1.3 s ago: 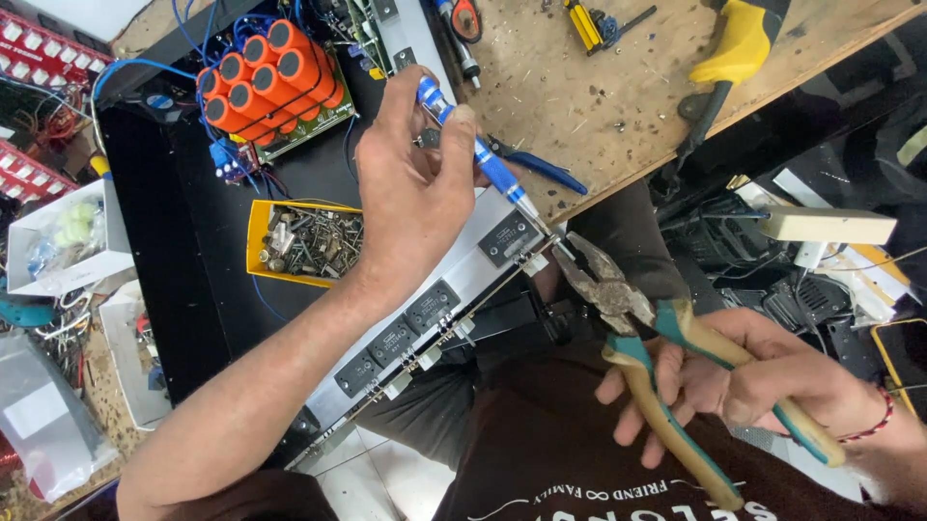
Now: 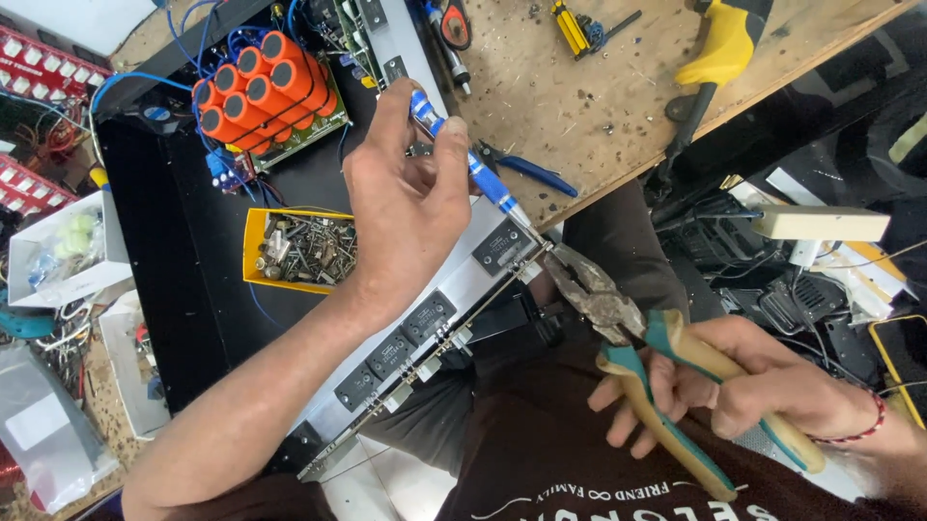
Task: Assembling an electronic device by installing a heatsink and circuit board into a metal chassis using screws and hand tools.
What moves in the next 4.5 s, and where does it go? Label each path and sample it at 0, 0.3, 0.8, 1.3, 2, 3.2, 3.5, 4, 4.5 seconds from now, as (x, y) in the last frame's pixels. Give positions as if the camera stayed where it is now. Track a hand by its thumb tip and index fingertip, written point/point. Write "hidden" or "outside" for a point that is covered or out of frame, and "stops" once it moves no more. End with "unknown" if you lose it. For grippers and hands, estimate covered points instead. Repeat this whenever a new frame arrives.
blue precision screwdriver: (475, 165) (474, 165) (477, 166) (506, 194) (525, 196) (539, 213) stops
pliers with beige and teal handles: (637, 336) (631, 336) (654, 320) (682, 340) (657, 403) (645, 421) (654, 411) (642, 432) (634, 431)
aluminium heatsink with circuit board: (410, 326) (410, 326) (410, 326) (388, 348) stops
left hand: (457, 128)/(425, 80) (455, 130)/(412, 76) (462, 133)/(427, 83) (484, 140)/(460, 77) (520, 153)/(508, 85) (532, 171)/(522, 130) (529, 174)/(527, 147) (536, 174)/(524, 121) (533, 172)/(532, 133)
right hand: (721, 427)/(664, 404) (702, 420)/(653, 405) (730, 407)/(644, 392) (695, 414)/(662, 372) (689, 493)/(633, 454) outside/(656, 500) outside/(667, 508) outside/(633, 504) outside/(648, 508)

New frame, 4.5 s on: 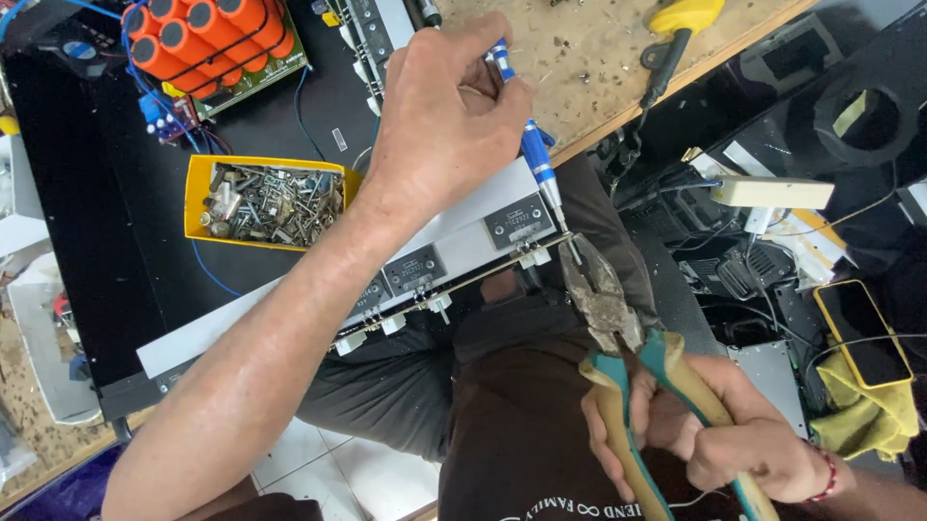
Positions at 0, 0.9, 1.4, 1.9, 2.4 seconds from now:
left hand: (519, 80)/(517, 39) (524, 82)/(512, 23) (524, 80)/(519, 30) (521, 79)/(525, 39) (520, 81)/(520, 79)
right hand: (683, 472)/(646, 429) (683, 475)/(619, 429) (710, 471)/(622, 445) (690, 479)/(619, 435) (667, 459)/(632, 419)

